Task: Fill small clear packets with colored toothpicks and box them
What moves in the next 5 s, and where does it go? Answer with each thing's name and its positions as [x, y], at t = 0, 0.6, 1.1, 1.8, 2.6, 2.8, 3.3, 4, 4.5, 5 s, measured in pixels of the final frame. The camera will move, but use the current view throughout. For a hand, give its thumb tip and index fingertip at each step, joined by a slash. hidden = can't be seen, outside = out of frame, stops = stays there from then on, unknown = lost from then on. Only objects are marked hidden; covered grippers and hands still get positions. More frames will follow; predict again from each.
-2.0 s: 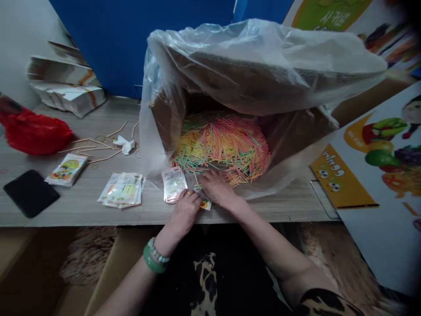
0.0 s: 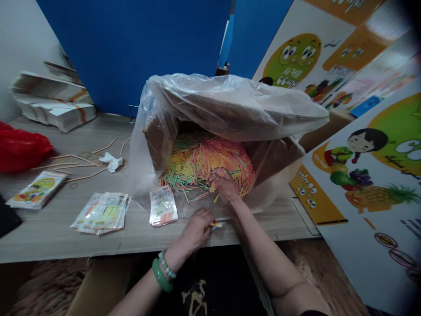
small clear printed packet: [216, 225] [204, 214] [188, 202] [188, 203] [190, 207] [191, 211] [190, 209] [186, 204] [162, 224] [158, 218]
bunch of colored toothpicks: [214, 184] hidden hidden hidden [208, 186] [199, 192] [197, 197] [184, 208] [157, 233] [150, 234]
left hand: [207, 225]/[213, 230] [192, 212]/[202, 213] [182, 206]/[189, 205] [192, 196]/[190, 198] [196, 206]/[188, 210] [198, 207]/[188, 211] [198, 206]/[189, 211] [185, 196]/[189, 195] [167, 212]/[164, 218] [164, 223]/[160, 218]
right hand: [212, 176]/[212, 175] [194, 202]/[191, 196] [194, 201]/[199, 180] [201, 198]/[198, 196] [211, 179]/[210, 176] [202, 181]/[202, 179] [205, 186]/[205, 184] [193, 204]/[191, 202] [169, 224]/[172, 227] [162, 225]/[164, 224]

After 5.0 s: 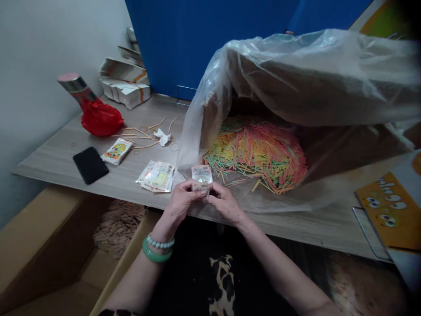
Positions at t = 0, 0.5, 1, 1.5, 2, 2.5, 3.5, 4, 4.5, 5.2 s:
small clear printed packet: [201, 190] [189, 195] [167, 171] [169, 179] stops
small clear printed packet: hidden [200, 175] [201, 178] [207, 176] [257, 224] [255, 228] [255, 230] [253, 230] stops
bunch of colored toothpicks: [194, 200] [187, 199] [177, 189] [169, 181] stops
left hand: [208, 193]/[203, 189] [193, 188]/[192, 193] [171, 172]/[168, 162] [214, 184]/[210, 179] [253, 217]/[257, 221] [253, 222]/[251, 225] [254, 224]/[256, 228] stops
right hand: [204, 196]/[205, 195] [200, 194]/[200, 197] [209, 179]/[209, 171] [218, 183]/[209, 182] [271, 182]/[269, 180] [258, 179]/[253, 177] [255, 179]/[252, 178] [265, 178]/[259, 175] [240, 182]/[235, 182] [247, 177]/[244, 176]

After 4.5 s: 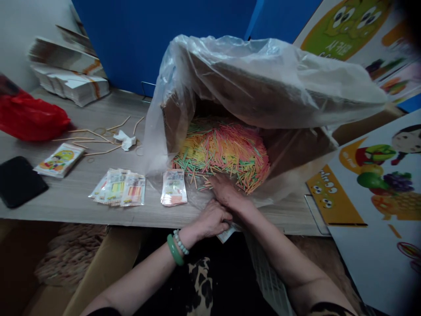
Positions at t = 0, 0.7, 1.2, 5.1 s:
small clear printed packet: [226, 233] [224, 234] [224, 234] [213, 193]
left hand: [228, 223]/[227, 228] [229, 225]/[228, 227] [228, 225]/[229, 228] [220, 191]/[208, 196]
right hand: [213, 184]/[209, 184] [219, 179]/[217, 177] [214, 179]/[213, 173] [245, 162]/[243, 165]

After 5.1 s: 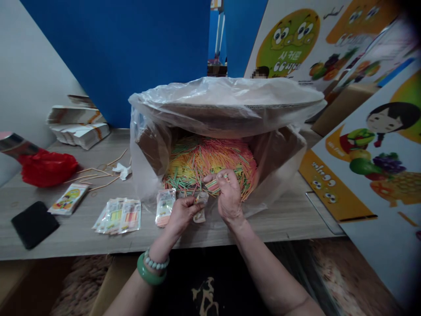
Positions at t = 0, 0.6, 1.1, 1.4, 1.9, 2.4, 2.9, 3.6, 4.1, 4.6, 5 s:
small clear printed packet: [200, 207] [200, 210] [196, 204] [193, 204] [128, 210] [130, 214] stops
small clear printed packet: hidden hidden hidden [160, 207] [164, 207] [166, 204] [172, 200] [176, 205] [190, 201] [196, 205] [197, 209]
bunch of colored toothpicks: [214, 183] [205, 194] [196, 205] [192, 209] hidden hidden hidden hidden hidden hidden hidden
left hand: [207, 205]/[198, 211] [206, 205]/[197, 212] [194, 198]/[201, 195] [191, 204]/[196, 202] [129, 204]/[131, 206] [152, 205]/[154, 200] [180, 197]/[179, 194] [183, 202]/[184, 198] [194, 201]/[198, 194] [196, 210]/[200, 205] [199, 213]/[202, 210]
right hand: [218, 174]/[219, 177] [208, 183]/[210, 187] [200, 194]/[196, 187] [197, 205]/[201, 211] [174, 205]/[178, 200] [183, 197]/[177, 200] [204, 165]/[203, 168] unknown

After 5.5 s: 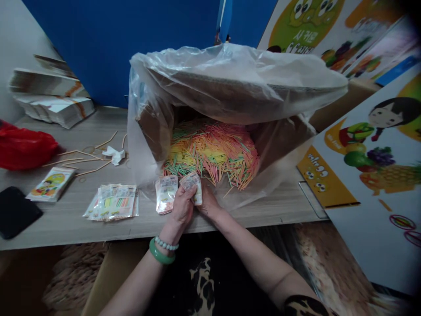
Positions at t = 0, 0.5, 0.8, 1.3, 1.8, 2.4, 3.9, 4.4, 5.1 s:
small clear printed packet: [192, 187] [199, 194] [199, 196] [185, 193] [187, 196] [193, 198] [199, 202] [191, 194] [171, 207]
bunch of colored toothpicks: hidden hidden hidden [200, 185] [203, 186] [207, 188] [204, 183] [195, 186] [173, 211]
left hand: [198, 186]/[197, 179] [196, 187]/[202, 186] [198, 190]/[201, 189] [190, 189]/[189, 186] [193, 191]/[191, 194] [195, 192]/[196, 195] [204, 196]/[199, 201] [194, 186]/[196, 188] [175, 199]/[180, 192]
right hand: [187, 192]/[184, 186] [187, 193]/[185, 185] [193, 188]/[190, 183] [198, 187]/[197, 187] [199, 193]/[194, 191] [205, 190]/[202, 188] [205, 178]/[204, 181] [199, 186]/[194, 176] [183, 203]/[185, 208]

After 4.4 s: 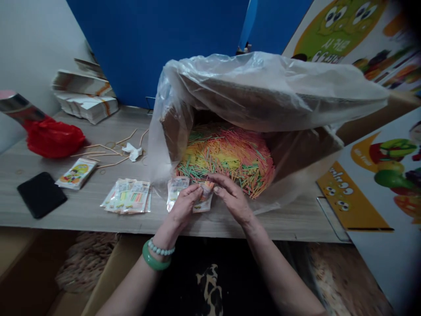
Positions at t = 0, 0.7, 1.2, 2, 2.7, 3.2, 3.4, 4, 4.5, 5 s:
small clear printed packet: [203, 197] [182, 207] [155, 209] [134, 197] stops
small clear printed packet: hidden hidden [174, 196] [180, 192] [217, 208] [218, 213] [216, 213] [219, 199] [208, 199] [210, 199]
bunch of colored toothpicks: [207, 189] [183, 212] [156, 213] hidden hidden hidden hidden hidden hidden hidden
bunch of colored toothpicks: hidden hidden hidden hidden hidden hidden [236, 174] [229, 184] [222, 193] [222, 191]
left hand: [206, 189]/[207, 190] [187, 200]/[191, 194] [159, 193]/[161, 190] [168, 192]/[167, 185] [215, 215]/[218, 218] [215, 217]/[221, 216] [215, 217]/[221, 215] [219, 201]/[222, 198] [210, 200]/[208, 201] [215, 194]/[215, 196]
right hand: [211, 189]/[206, 178] [193, 205]/[195, 209] [188, 205]/[187, 205] [194, 187]/[187, 187] [224, 180]/[229, 179] [228, 178]/[227, 178] [233, 177]/[231, 174] [214, 196]/[212, 195] [218, 195]/[216, 194] [220, 193]/[217, 193]

